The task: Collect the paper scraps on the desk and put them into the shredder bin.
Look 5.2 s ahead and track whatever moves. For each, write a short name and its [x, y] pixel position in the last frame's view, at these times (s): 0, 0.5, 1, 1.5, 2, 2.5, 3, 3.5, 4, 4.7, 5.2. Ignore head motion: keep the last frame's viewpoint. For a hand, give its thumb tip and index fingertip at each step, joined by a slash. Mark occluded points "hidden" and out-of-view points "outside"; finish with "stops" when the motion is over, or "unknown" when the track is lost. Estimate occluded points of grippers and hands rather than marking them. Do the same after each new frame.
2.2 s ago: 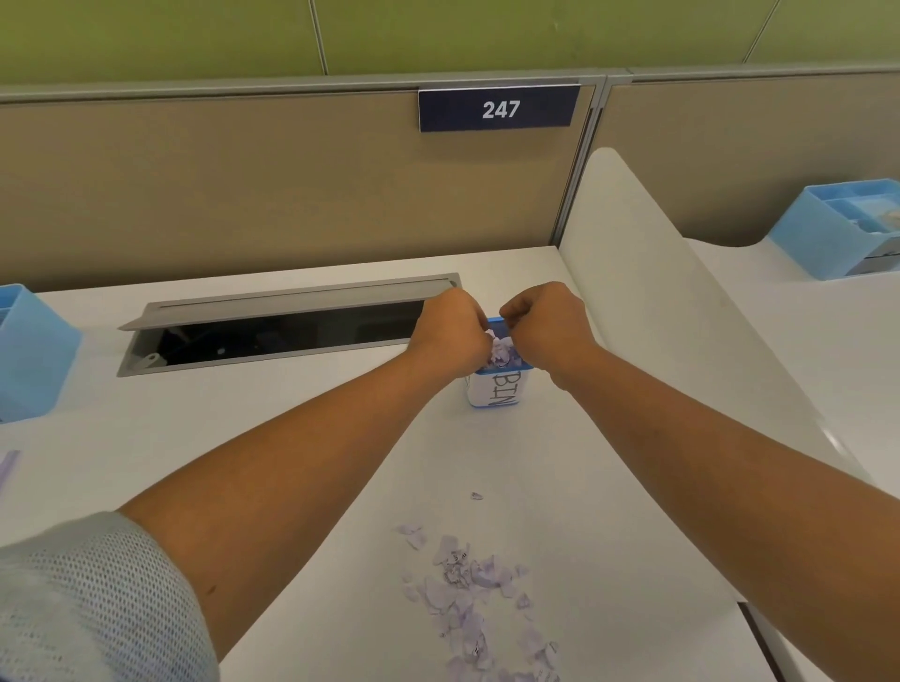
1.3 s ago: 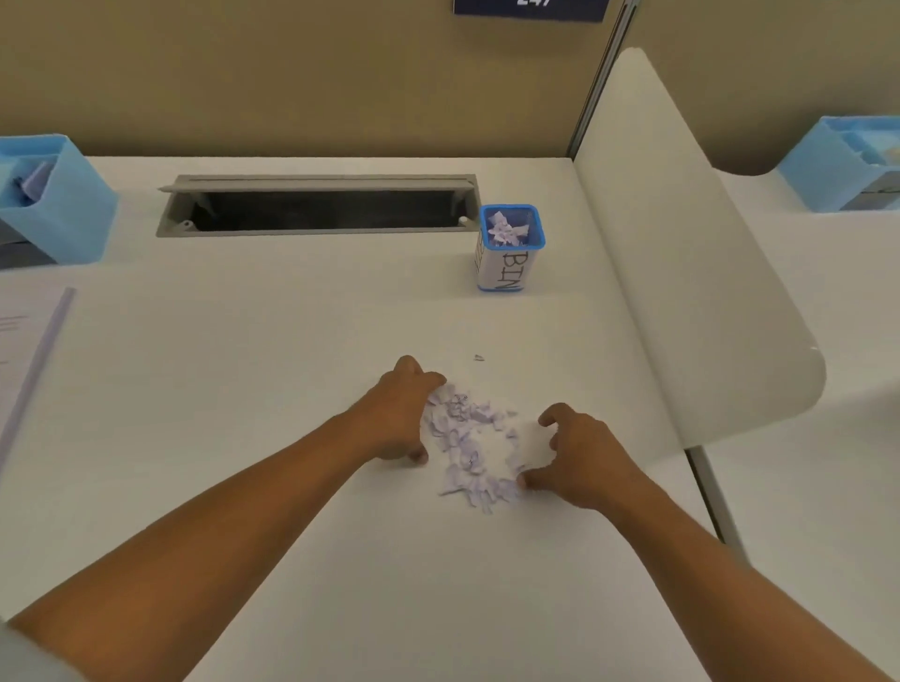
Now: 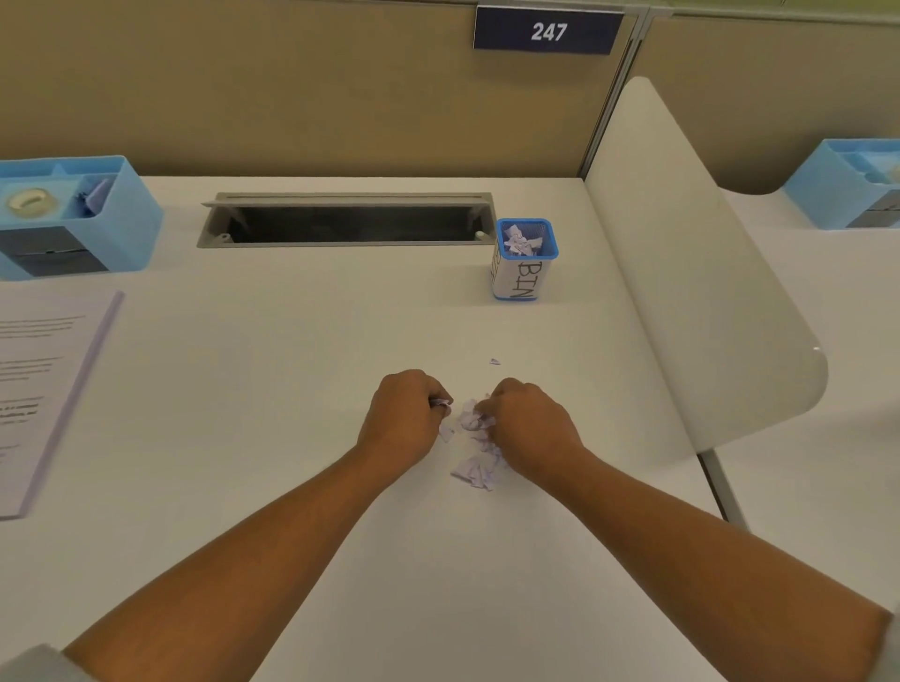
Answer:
bunch of paper scraps: [468, 416] [473, 420] [482, 418] [487, 393] [521, 291] [530, 237] [533, 242] [529, 238] stops
bunch of paper scraps: [480, 461] [480, 461] [480, 461] [480, 461] [480, 461] [480, 461] [480, 461] [480, 461] [480, 461] [480, 461] [499, 454]
left hand: [442, 402]/[446, 397] [452, 409]/[457, 408] [461, 414]/[469, 428] [467, 384]/[477, 386] [512, 281]/[509, 283] [522, 232]/[515, 233] [524, 229]/[513, 224] [519, 222]/[522, 216] [509, 227]/[507, 224] [468, 487]/[458, 402] [478, 445]/[475, 435]
right hand: [499, 426]/[480, 408] [511, 415]/[497, 414] [494, 419]/[497, 426] [506, 390]/[500, 393] [526, 293]/[529, 287] [538, 238]/[536, 233] [539, 235]/[545, 222] [537, 229]/[536, 220] [551, 236]/[537, 235] [526, 423]/[500, 409] [528, 464]/[533, 424]

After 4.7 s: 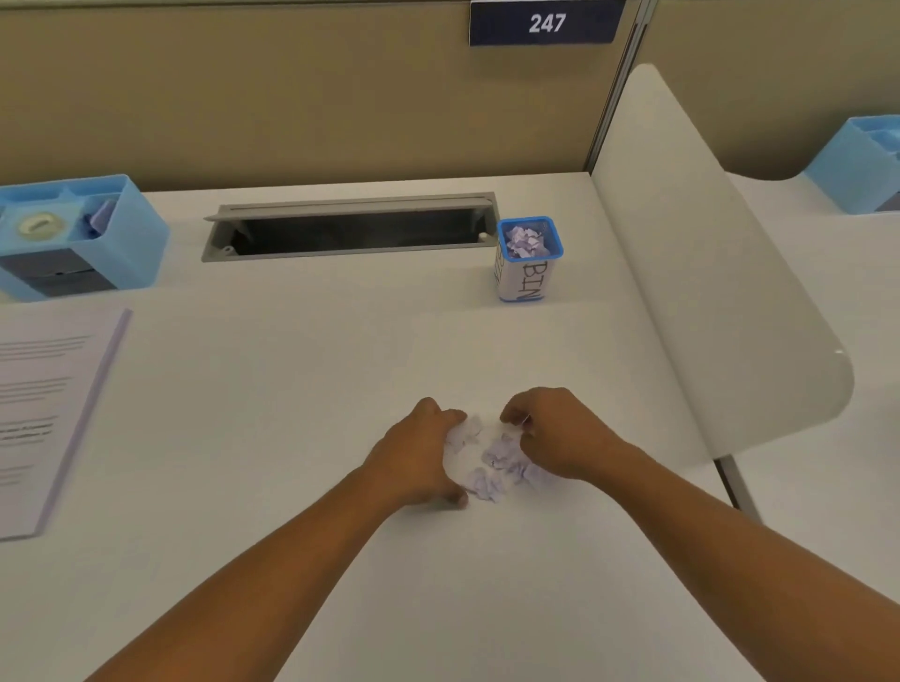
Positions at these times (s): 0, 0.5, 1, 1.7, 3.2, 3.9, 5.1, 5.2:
bunch of paper scraps: [492, 450] [506, 454] [479, 441] [485, 417] [529, 243] hidden [527, 245] [527, 245]
bunch of paper scraps: [494, 464] [507, 464] [493, 454] [493, 454] [493, 454] [493, 454] [493, 454] [501, 448]
left hand: [474, 502]/[462, 413] [483, 457]/[481, 446] [452, 437]/[457, 445] [461, 410]/[452, 430] [525, 234]/[506, 227] [520, 232]/[520, 229] [475, 479]/[479, 399] [495, 486]/[488, 405]
right hand: [532, 434]/[505, 419] [534, 477]/[540, 434] [484, 485]/[494, 441] [529, 433]/[515, 436] [543, 229]/[546, 225] [533, 238]/[550, 226] [522, 480]/[525, 413] [513, 490]/[516, 419]

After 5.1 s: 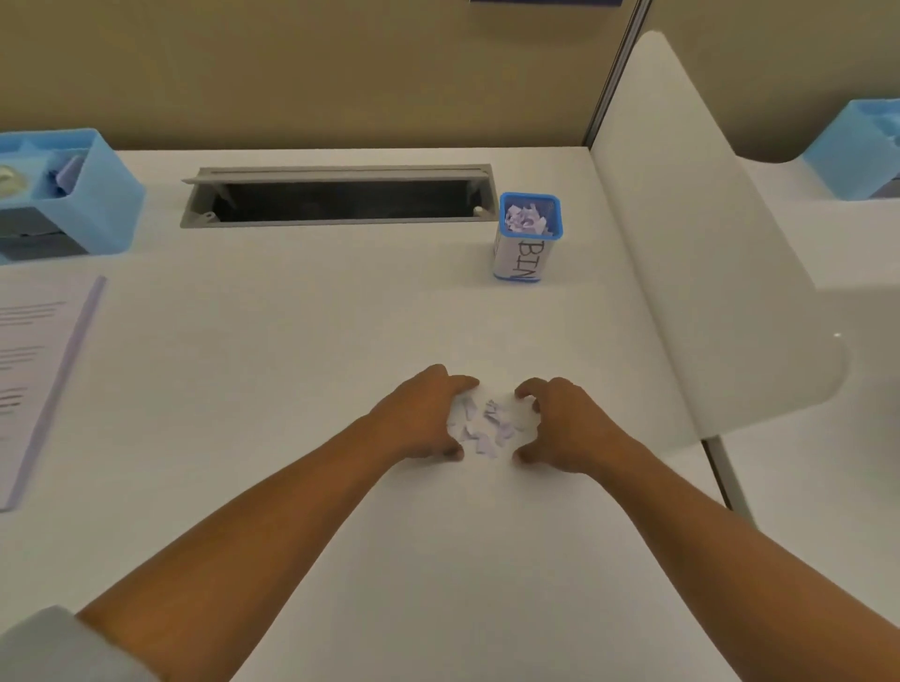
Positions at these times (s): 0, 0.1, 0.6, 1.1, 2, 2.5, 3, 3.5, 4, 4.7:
bunch of paper scraps: [487, 426] [493, 425] [495, 423] [466, 422] [489, 418] [474, 428] [500, 302] [528, 212] [529, 219] hidden
left hand: [467, 456]/[471, 376] [486, 462]/[480, 382] [462, 421]/[464, 419] [426, 404]/[428, 399] [442, 425]/[454, 420] [411, 424]/[417, 426] [464, 281]/[468, 277] [526, 214]/[521, 218] [516, 213]/[510, 207] [491, 209]/[499, 200]
right hand: [514, 457]/[518, 391] [504, 467]/[508, 397] [481, 453]/[501, 394] [467, 416]/[480, 424] [501, 428]/[486, 413] [479, 431]/[474, 429] [496, 296]/[500, 296] [538, 207]/[542, 209] [538, 216]/[540, 202] [511, 226]/[521, 218]

